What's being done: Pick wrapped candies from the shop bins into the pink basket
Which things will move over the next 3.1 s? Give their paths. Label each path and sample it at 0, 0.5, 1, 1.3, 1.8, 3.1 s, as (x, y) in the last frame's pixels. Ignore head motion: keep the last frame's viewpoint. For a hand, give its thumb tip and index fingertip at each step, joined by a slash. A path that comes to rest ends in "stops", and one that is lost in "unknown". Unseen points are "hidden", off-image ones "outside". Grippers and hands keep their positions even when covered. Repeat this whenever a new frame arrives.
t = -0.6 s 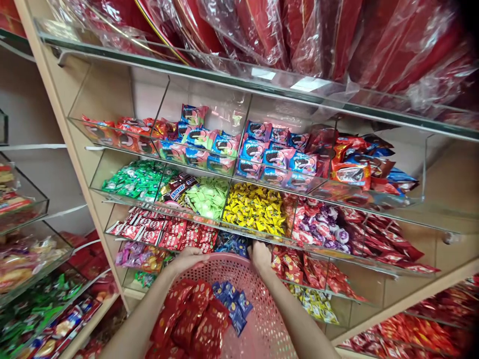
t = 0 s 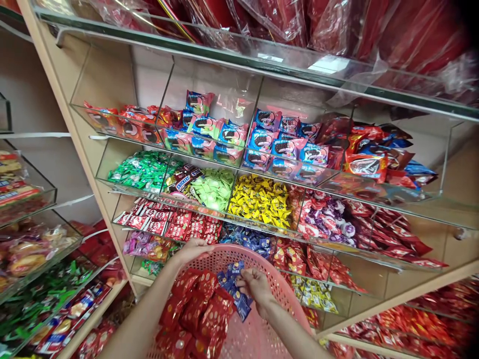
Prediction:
pink plastic basket: (231, 307) (233, 297) (233, 304) (232, 311) (228, 313) (233, 312)
right hand: (242, 268)/(243, 275) (257, 247)/(255, 250) (265, 243)/(259, 243) (272, 260)/(266, 261) (236, 272)/(238, 275) (264, 242)/(263, 248)

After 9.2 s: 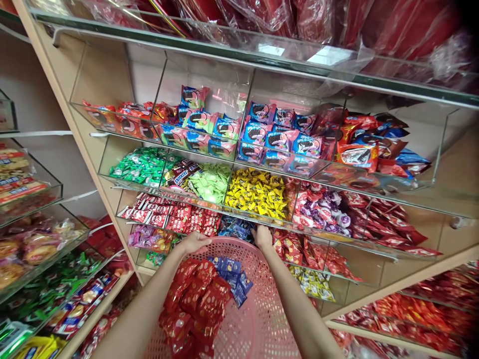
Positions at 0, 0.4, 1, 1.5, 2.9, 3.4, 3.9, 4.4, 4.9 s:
blue wrapped candy: hidden (253, 229) (219, 258) hidden hidden hidden hidden hidden hidden
right hand: (253, 230)/(256, 226) (253, 232)/(257, 228) (224, 263)/(222, 255) (237, 240)/(234, 242) (237, 256)/(238, 261) (238, 236)/(244, 233) (232, 234)/(236, 230) (229, 221)/(232, 220) (227, 221)/(230, 221)

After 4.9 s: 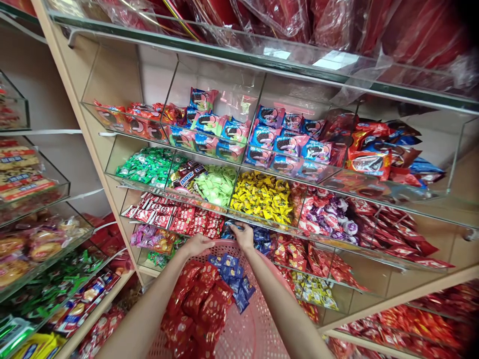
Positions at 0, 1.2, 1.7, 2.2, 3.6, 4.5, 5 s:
pink plastic basket: (225, 304) (225, 303) (223, 295) hidden (230, 300) (230, 310) (232, 298)
right hand: (231, 224)/(233, 224) (232, 223)/(235, 224) (249, 231)/(249, 228) (256, 238)/(255, 234) (234, 280)/(238, 288) unknown

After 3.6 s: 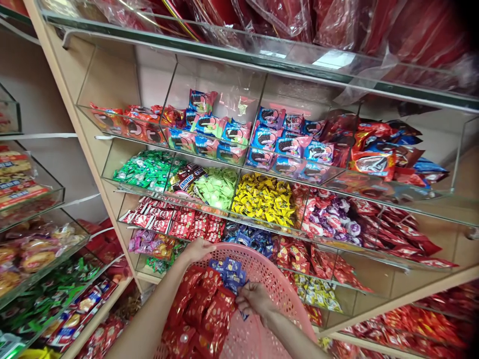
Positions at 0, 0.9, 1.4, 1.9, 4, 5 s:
pink plastic basket: (234, 307) (234, 317) (235, 304) hidden (232, 311) (229, 309)

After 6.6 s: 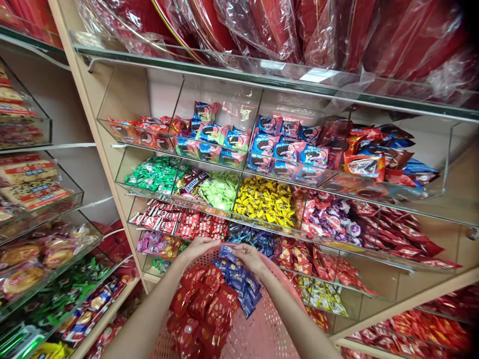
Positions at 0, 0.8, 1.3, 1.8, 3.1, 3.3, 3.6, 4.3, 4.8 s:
blue wrapped candy: hidden hidden hidden hidden hidden hidden hidden (259, 241) (222, 254)
right hand: (231, 251)/(233, 252) (262, 241)/(261, 243) (261, 245)/(259, 244) (268, 240)/(262, 241) (240, 279)/(245, 281) (246, 262)/(254, 273) (259, 239)/(261, 243) (262, 240)/(263, 247) (225, 251)/(227, 255)

